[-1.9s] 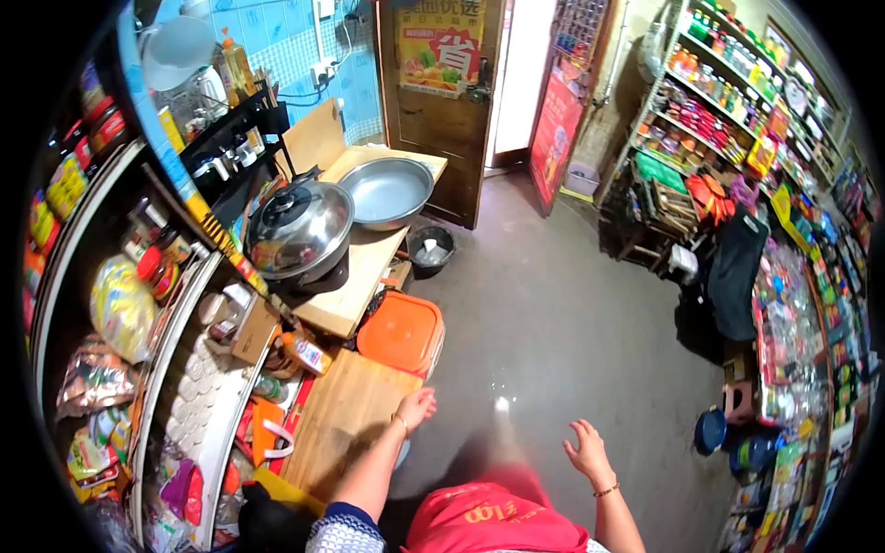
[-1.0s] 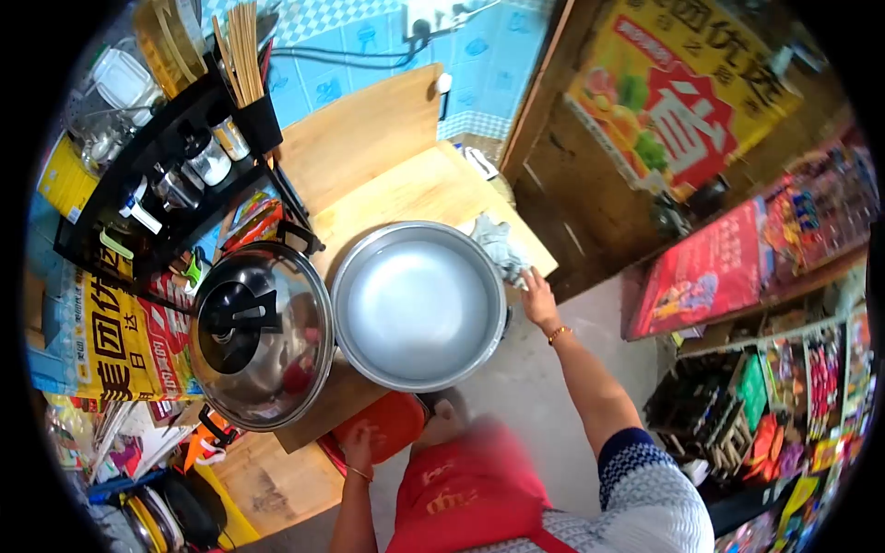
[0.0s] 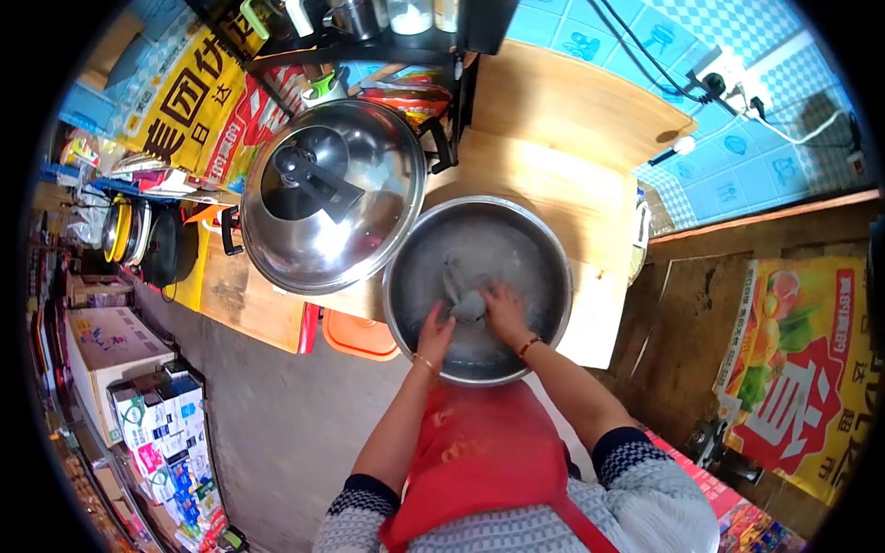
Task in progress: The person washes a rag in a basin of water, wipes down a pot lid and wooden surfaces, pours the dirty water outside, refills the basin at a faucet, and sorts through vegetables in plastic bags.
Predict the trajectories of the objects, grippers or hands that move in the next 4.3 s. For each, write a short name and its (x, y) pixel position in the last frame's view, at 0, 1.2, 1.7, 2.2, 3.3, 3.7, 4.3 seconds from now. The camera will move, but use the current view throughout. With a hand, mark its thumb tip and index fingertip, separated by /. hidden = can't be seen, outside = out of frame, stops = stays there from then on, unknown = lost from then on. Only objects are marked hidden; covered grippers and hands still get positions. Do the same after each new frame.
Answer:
light blue-grey rag: (463, 296) (509, 292) (478, 316) (458, 292) (459, 301) (457, 293) (456, 282)
left hand: (450, 319)/(441, 307) (485, 304)/(465, 285) (453, 317)/(455, 293) (436, 286)/(417, 257) (446, 280)/(452, 282) (446, 285)/(420, 285) (452, 279)/(461, 272)
right hand: (490, 311)/(485, 288) (530, 296)/(528, 287) (499, 267)/(483, 277) (495, 304)/(490, 268) (471, 293)/(468, 288) (476, 299)/(474, 291) (444, 303)/(456, 274)

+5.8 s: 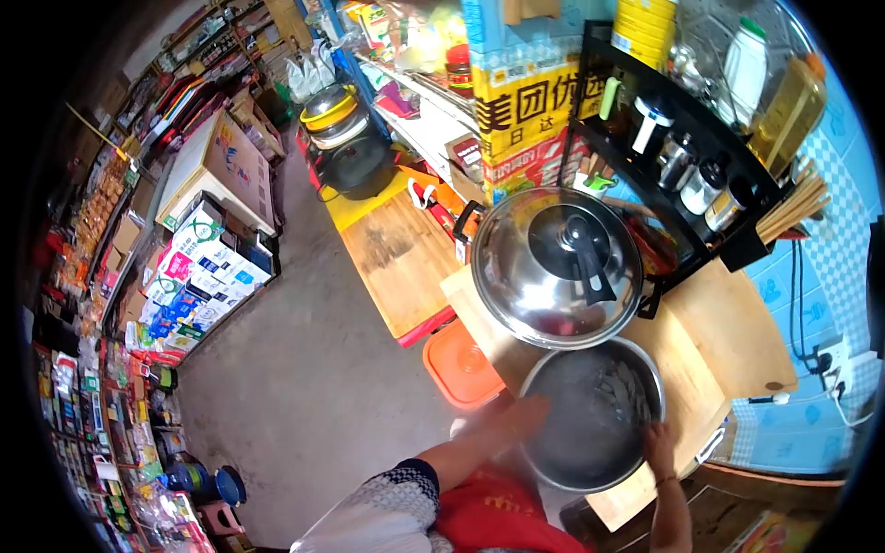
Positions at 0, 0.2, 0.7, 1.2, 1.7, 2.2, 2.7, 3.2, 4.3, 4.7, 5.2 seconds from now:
light blue-grey rag: (625, 394) (625, 394) (562, 379) (501, 363) (613, 363) (645, 363) (653, 382) (677, 383) (665, 427) (669, 360) (683, 381)
left hand: (539, 417)/(543, 408) (538, 414)/(545, 405) (511, 435)/(521, 419) (514, 401)/(520, 378) (593, 371)/(585, 354) (616, 354)/(623, 370) (609, 383)/(625, 367) (644, 380)/(658, 368) (626, 411)/(636, 408) (629, 367)/(630, 353) (625, 385)/(643, 385)
right hand: (648, 440)/(646, 429) (607, 481)/(610, 469) (501, 451)/(503, 445) (546, 353)/(546, 347) (611, 398)/(612, 381) (618, 382)/(621, 375) (626, 405)/(633, 389) (646, 375)/(630, 373) (621, 419)/(620, 411) (633, 379)/(634, 376) (622, 395)/(620, 392)

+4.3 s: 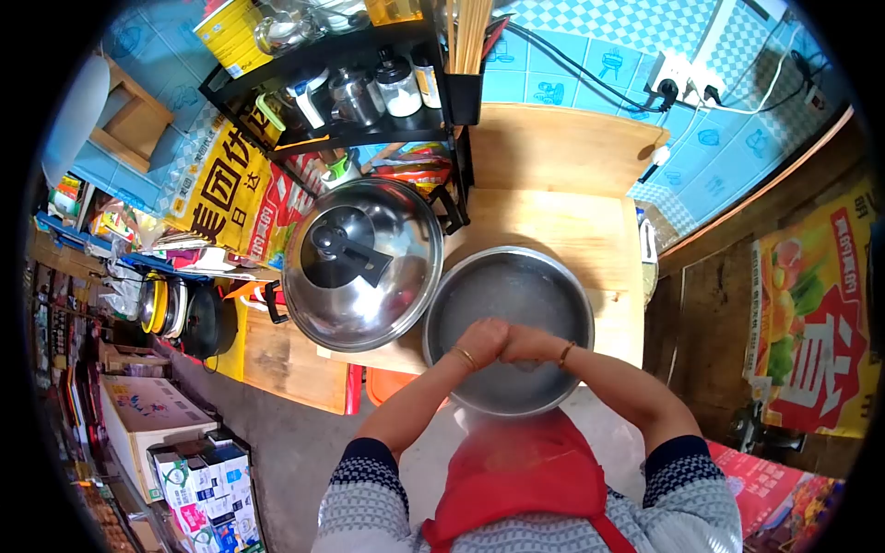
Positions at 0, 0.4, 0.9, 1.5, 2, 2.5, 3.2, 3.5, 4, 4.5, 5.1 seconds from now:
light blue-grey rag: (514, 359) (478, 305) (484, 332) (495, 316) (507, 358) (488, 341) (485, 328) (484, 337) (497, 348) (570, 284) (476, 339)
left hand: (505, 344)/(512, 333) (466, 313)/(462, 298) (475, 332)/(490, 317) (488, 338)/(489, 309) (486, 341)/(506, 323) (480, 341)/(485, 333) (497, 347)/(494, 338) (501, 353)/(490, 350) (505, 358)/(494, 357) (489, 353)/(479, 331) (447, 374)/(448, 350)
right hand: (501, 360)/(496, 352) (486, 314)/(486, 308) (473, 349)/(473, 346) (496, 328)/(495, 307) (489, 343)/(488, 350) (489, 346)/(488, 340) (496, 333)/(495, 327) (488, 332)/(489, 323) (494, 339)/(489, 331) (585, 269)/(570, 279) (479, 312)/(474, 298)

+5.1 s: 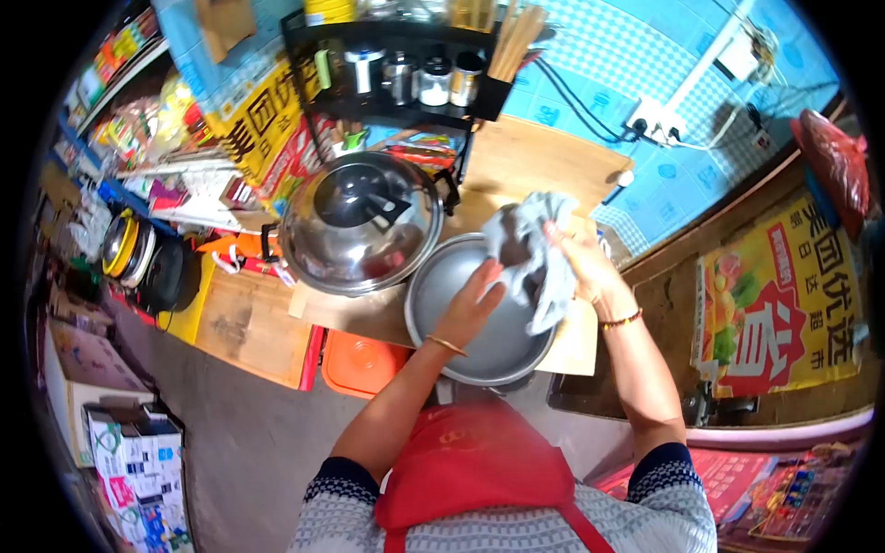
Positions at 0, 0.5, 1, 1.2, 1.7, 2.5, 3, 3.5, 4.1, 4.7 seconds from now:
light blue-grey rag: (532, 256) (382, 322) (300, 219) (274, 223) (296, 212) (424, 179) (367, 238) (403, 161) (407, 227) (285, 264)
steel pot lid with black handle: (361, 221) (361, 221) (361, 221) (361, 221) (362, 232) (370, 220) (373, 216) (373, 218) (373, 224) (334, 267)
left hand: (504, 282)/(499, 271) (330, 307)/(340, 312) (298, 286)/(293, 287) (310, 282)/(309, 278) (316, 284)/(307, 271) (325, 282)/(328, 279) (321, 272)/(323, 265) (323, 275)/(330, 270) (327, 297)/(327, 290) (279, 272)/(297, 266)
right hand: (546, 228)/(534, 226) (449, 275)/(445, 268) (337, 230)/(339, 223) (294, 241)/(288, 216) (284, 224)/(281, 214) (408, 206)/(431, 190) (369, 264)/(376, 239) (400, 143)/(407, 150) (378, 258)/(399, 247) (288, 273)/(283, 263)

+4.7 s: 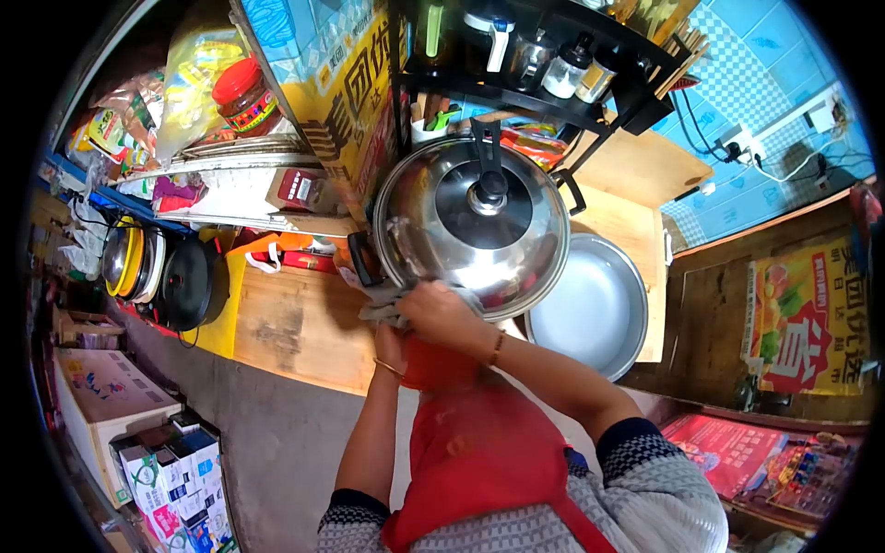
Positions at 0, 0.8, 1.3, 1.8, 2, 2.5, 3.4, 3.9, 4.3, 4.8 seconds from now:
light blue-grey rag: (408, 307) (321, 431) (198, 388) (161, 301) (160, 282) (145, 300) (155, 309) (149, 307) (150, 281) (156, 259)
left hand: (384, 307)/(401, 294) (343, 421)/(343, 414) (181, 434)/(171, 427) (161, 332)/(153, 321) (164, 331)/(158, 321) (166, 331)/(159, 322) (155, 321)/(156, 312) (149, 310)/(148, 304) (158, 319)/(157, 307) (162, 317)/(157, 301)
right hand: (416, 319)/(404, 305) (320, 426)/(306, 404) (192, 374)/(189, 365) (166, 319)/(158, 309) (163, 290)/(157, 280) (150, 313)/(143, 308) (156, 321)/(153, 310) (150, 320)/(148, 311) (152, 287)/(148, 277) (160, 256)/(158, 250)

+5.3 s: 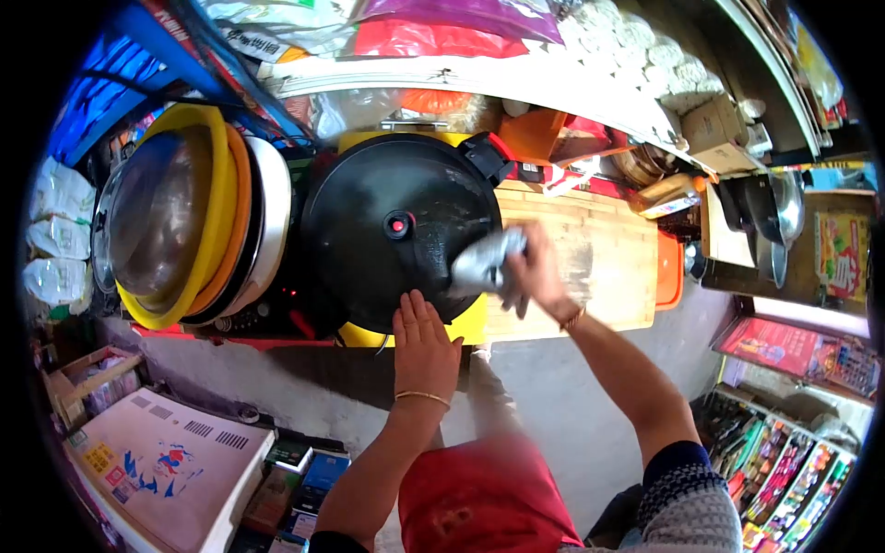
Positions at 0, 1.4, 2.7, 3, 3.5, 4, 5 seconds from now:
light blue-grey rag: (491, 263) (267, 352) (558, 228) (640, 221) (760, 252) (770, 243) (797, 209)
left hand: (458, 339)/(428, 303) (282, 387)/(288, 373) (453, 384)/(459, 387) (499, 387)/(497, 390) (588, 336)/(586, 342) (761, 278)/(754, 272) (781, 245)/(772, 237)
right hand: (509, 254)/(509, 228) (271, 367)/(256, 348) (526, 226)/(525, 207) (630, 224)/(633, 208) (761, 249)/(767, 242) (767, 250)/(771, 241) (795, 208)/(796, 205)

